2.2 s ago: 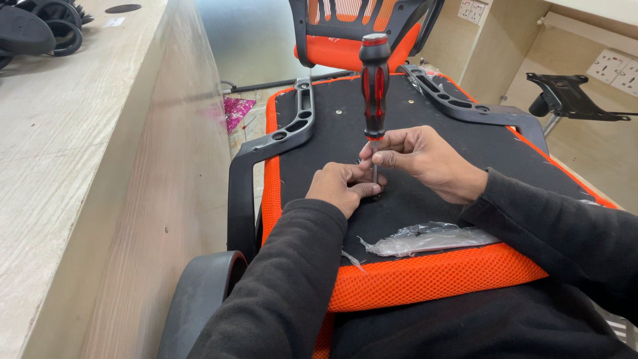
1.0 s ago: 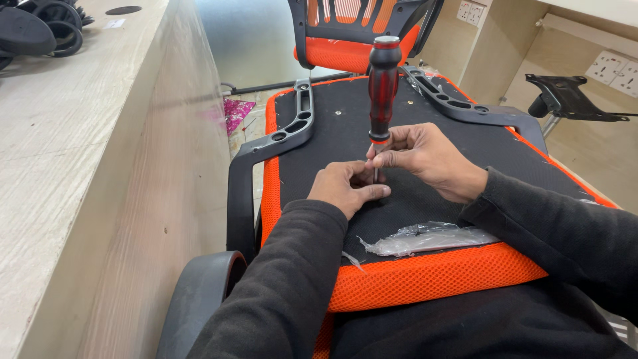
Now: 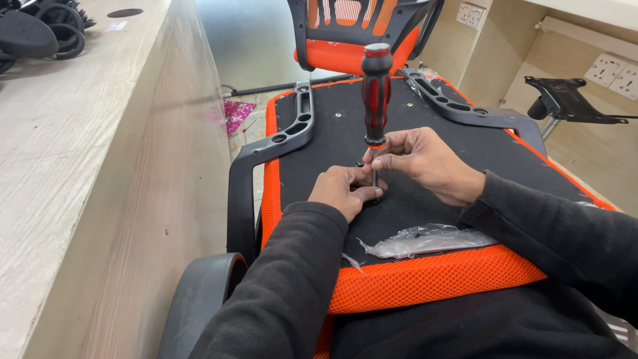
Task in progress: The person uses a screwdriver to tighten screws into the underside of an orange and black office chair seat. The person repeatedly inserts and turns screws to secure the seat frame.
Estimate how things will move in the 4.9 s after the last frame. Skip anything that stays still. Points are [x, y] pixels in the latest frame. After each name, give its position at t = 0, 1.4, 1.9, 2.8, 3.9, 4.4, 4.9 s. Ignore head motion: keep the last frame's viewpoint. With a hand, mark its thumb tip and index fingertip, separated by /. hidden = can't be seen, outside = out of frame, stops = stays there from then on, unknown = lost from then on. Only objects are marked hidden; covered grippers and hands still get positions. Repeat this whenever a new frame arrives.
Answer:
red and black screwdriver: [376, 122] [380, 120] [413, 89] [475, 81] [518, 97] [515, 99] [511, 103]
left hand: [383, 191]/[385, 183] [380, 194]/[381, 191] [374, 185]/[379, 176] [399, 173]/[402, 153] [468, 173]/[467, 169] [469, 175]/[469, 169] [476, 176]/[477, 165]
right hand: [375, 164]/[369, 162] [383, 140]/[366, 138] [418, 103]/[397, 105] [487, 78]/[461, 85] [503, 90]/[507, 117] [513, 85]/[504, 119] [503, 98]/[493, 117]

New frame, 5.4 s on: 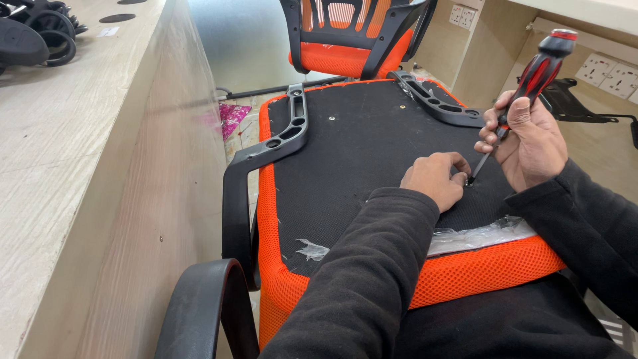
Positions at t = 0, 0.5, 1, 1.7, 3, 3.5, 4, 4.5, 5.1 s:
red and black screwdriver: [515, 105] [515, 104] [502, 105] [496, 105] [491, 109] [495, 106] [499, 107] [497, 106] [504, 106]
left hand: [464, 179]/[466, 175] [462, 154]/[465, 161] [479, 172]/[474, 167] [479, 174]/[473, 170] [484, 184]/[465, 181] [482, 182]/[473, 171] [485, 181]/[471, 174] [487, 179]/[471, 169] [484, 179]/[475, 166]
right hand: [526, 97]/[503, 107] [526, 99]/[500, 105] [523, 98]/[492, 116] [499, 115]/[483, 116] [504, 112]/[480, 117] [505, 112]/[478, 116] [488, 140]/[483, 132] [485, 142]/[480, 138] [490, 141]/[483, 137]

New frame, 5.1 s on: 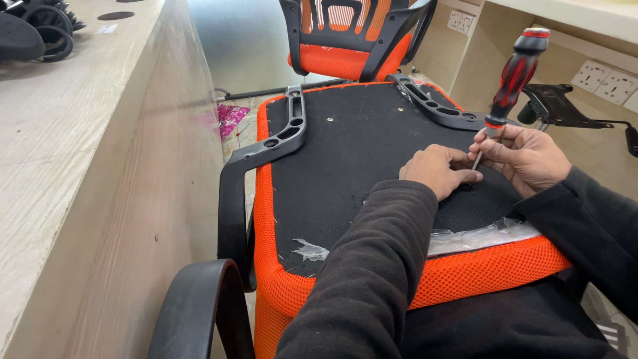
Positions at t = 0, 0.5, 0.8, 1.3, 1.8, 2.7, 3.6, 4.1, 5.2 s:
red and black screwdriver: [500, 107] [503, 106] [500, 106] [506, 106] [504, 105] [499, 101] [500, 102] [500, 100] [511, 99]

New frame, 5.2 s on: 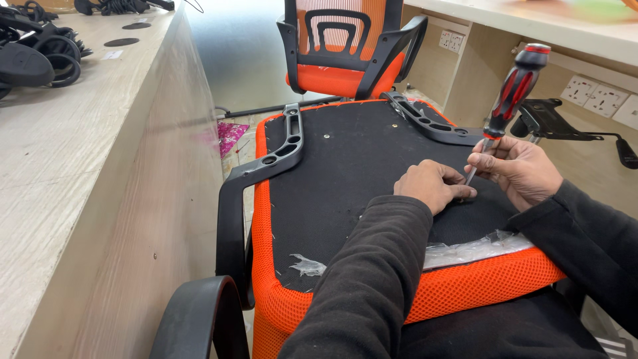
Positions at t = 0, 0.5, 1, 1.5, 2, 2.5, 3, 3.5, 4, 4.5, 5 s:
red and black screwdriver: [499, 117] [484, 117] [477, 117] [488, 116] [486, 116] [488, 115] [495, 113] [486, 119] [488, 116] [492, 115] [485, 115]
left hand: [474, 195]/[463, 188] [476, 193]/[464, 185] [476, 192]/[461, 184] [473, 192]/[465, 183] [475, 189]/[465, 181] [474, 189]/[466, 182] [473, 184]/[469, 174] [479, 189]/[464, 184] [480, 190]/[464, 179] [480, 185]/[467, 175] [478, 183]/[465, 173]

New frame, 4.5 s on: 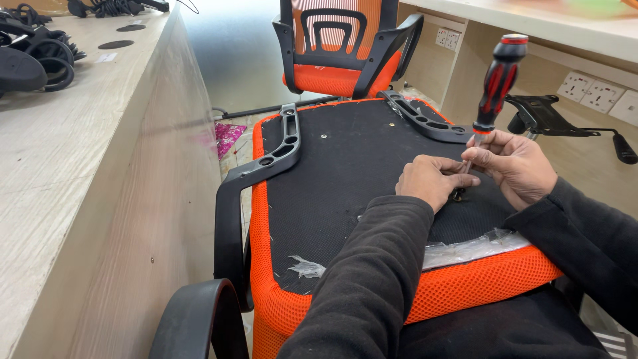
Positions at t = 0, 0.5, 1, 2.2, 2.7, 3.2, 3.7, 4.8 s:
left hand: [477, 183]/[464, 173] [474, 181]/[462, 170] [475, 181]/[468, 172] [473, 179]/[464, 170] [476, 181]/[463, 170] [476, 182]/[466, 171] [478, 176]/[465, 172] [469, 197]/[463, 180]

